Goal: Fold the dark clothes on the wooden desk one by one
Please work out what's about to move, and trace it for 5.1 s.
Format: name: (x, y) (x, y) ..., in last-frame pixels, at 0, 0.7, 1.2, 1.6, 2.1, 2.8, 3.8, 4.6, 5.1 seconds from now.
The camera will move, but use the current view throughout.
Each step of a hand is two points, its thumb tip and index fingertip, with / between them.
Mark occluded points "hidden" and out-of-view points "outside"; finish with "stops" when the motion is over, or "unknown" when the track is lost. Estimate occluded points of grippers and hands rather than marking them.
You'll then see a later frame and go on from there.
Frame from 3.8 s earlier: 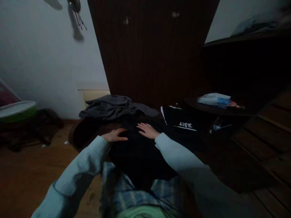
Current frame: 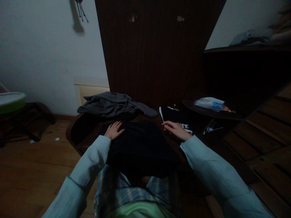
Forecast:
left hand: (124, 129)/(122, 123) (124, 130)/(123, 124) (131, 129)/(130, 121) (121, 126)/(119, 130) (115, 128)/(118, 125) (112, 127)/(108, 128) (116, 128)/(112, 122) (115, 128)/(113, 127) (112, 128)/(114, 125)
right hand: (164, 126)/(161, 126) (150, 139)/(148, 131) (157, 138)/(155, 132) (156, 129)/(155, 131) (164, 127)/(161, 127) (163, 128)/(162, 128) (161, 128)/(160, 121) (160, 129)/(159, 127) (160, 127)/(161, 128)

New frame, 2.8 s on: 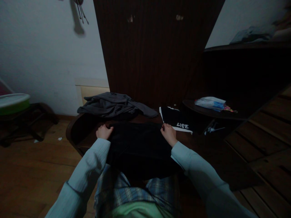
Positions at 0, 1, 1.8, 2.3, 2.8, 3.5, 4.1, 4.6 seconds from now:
left hand: (112, 127)/(108, 128) (115, 128)/(112, 122) (114, 128)/(113, 127) (112, 128)/(114, 125) (112, 125)/(115, 123) (126, 117)/(123, 107) (141, 121)/(143, 119) (149, 135)/(154, 131)
right hand: (163, 128)/(162, 128) (161, 129)/(160, 121) (160, 129)/(159, 127) (160, 127)/(160, 128) (159, 128)/(159, 126) (153, 116)/(155, 108) (143, 116)/(145, 121) (143, 117)/(146, 122)

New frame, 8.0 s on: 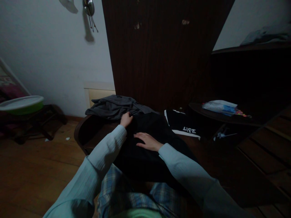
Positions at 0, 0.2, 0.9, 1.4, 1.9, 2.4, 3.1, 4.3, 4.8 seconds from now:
left hand: (132, 117)/(132, 115) (139, 123)/(139, 121) (131, 122)/(135, 121) (136, 131)/(132, 132) (114, 148)/(112, 148) (127, 154)/(128, 149) (143, 159)/(148, 152) (137, 133)/(137, 129) (137, 134)/(136, 129)
right hand: (136, 145)/(133, 138) (136, 145)/(135, 138) (141, 124)/(139, 122) (140, 128)/(138, 130) (138, 130)/(136, 128) (136, 129)/(137, 124) (140, 125)/(140, 120) (139, 129)/(140, 122) (140, 129)/(140, 121)

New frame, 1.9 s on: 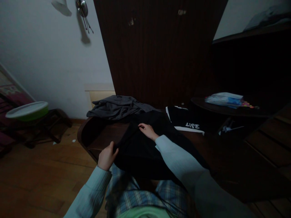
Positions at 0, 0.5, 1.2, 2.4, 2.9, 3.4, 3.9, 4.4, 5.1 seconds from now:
black garment with grey stripes: (146, 151) (148, 152) (154, 153) (149, 152) (149, 152) (149, 152) (148, 150) (150, 152) (150, 153)
left hand: (117, 149)/(115, 148) (130, 153)/(131, 148) (146, 157)/(151, 151) (139, 132)/(138, 128) (139, 133)/(138, 128) (139, 134)/(138, 128) (137, 129)/(137, 125) (137, 162)/(138, 163) (137, 168)/(142, 166)
right hand: (140, 128)/(138, 127) (138, 128)/(139, 122) (141, 124)/(142, 119) (141, 128)/(141, 121) (142, 128)/(142, 120) (138, 133)/(136, 126) (138, 131)/(138, 125) (138, 130)/(139, 124) unknown

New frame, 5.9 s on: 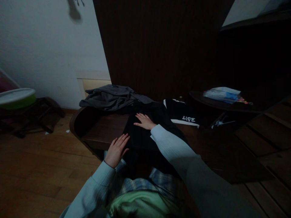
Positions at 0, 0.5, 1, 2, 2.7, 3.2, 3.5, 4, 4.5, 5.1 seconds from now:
black garment with grey stripes: (145, 143) (147, 143) (146, 145) (152, 145) (149, 145) (145, 146) (147, 147) (147, 147) (148, 148) (146, 149)
left hand: (127, 148)/(130, 138) (139, 149)/(141, 138) (142, 121)/(142, 123) (140, 122)/(141, 117) (141, 123)/(145, 119) (139, 122)/(143, 115) (141, 121)/(145, 118) (142, 120)/(145, 118) (140, 120)/(145, 117) (140, 116)/(143, 114)
right hand: (134, 124)/(135, 116) (134, 123)/(135, 116) (137, 125)/(135, 119) (161, 115)/(163, 113) (149, 116)/(148, 114) (141, 115)/(143, 119) (145, 110)/(143, 117) (169, 148)/(174, 147) (177, 158)/(179, 162) (168, 175)/(163, 167)

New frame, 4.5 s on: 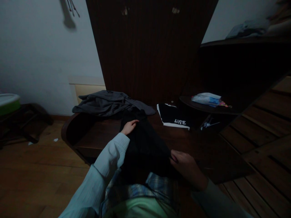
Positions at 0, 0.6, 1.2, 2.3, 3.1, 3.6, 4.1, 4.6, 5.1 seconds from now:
left hand: (135, 124)/(139, 121) (134, 121)/(138, 119) (136, 120)/(137, 117) (138, 125)/(138, 118) (136, 130)/(132, 133) (135, 127)/(133, 131) (135, 129)/(133, 130) (134, 126)/(133, 130) (133, 124)/(132, 128)
right hand: (170, 160)/(173, 163) (162, 177)/(158, 170) (160, 185)/(155, 183) (145, 138)/(145, 138) (138, 127)/(140, 130) (136, 133)/(137, 135) (138, 137)/(139, 138) stops

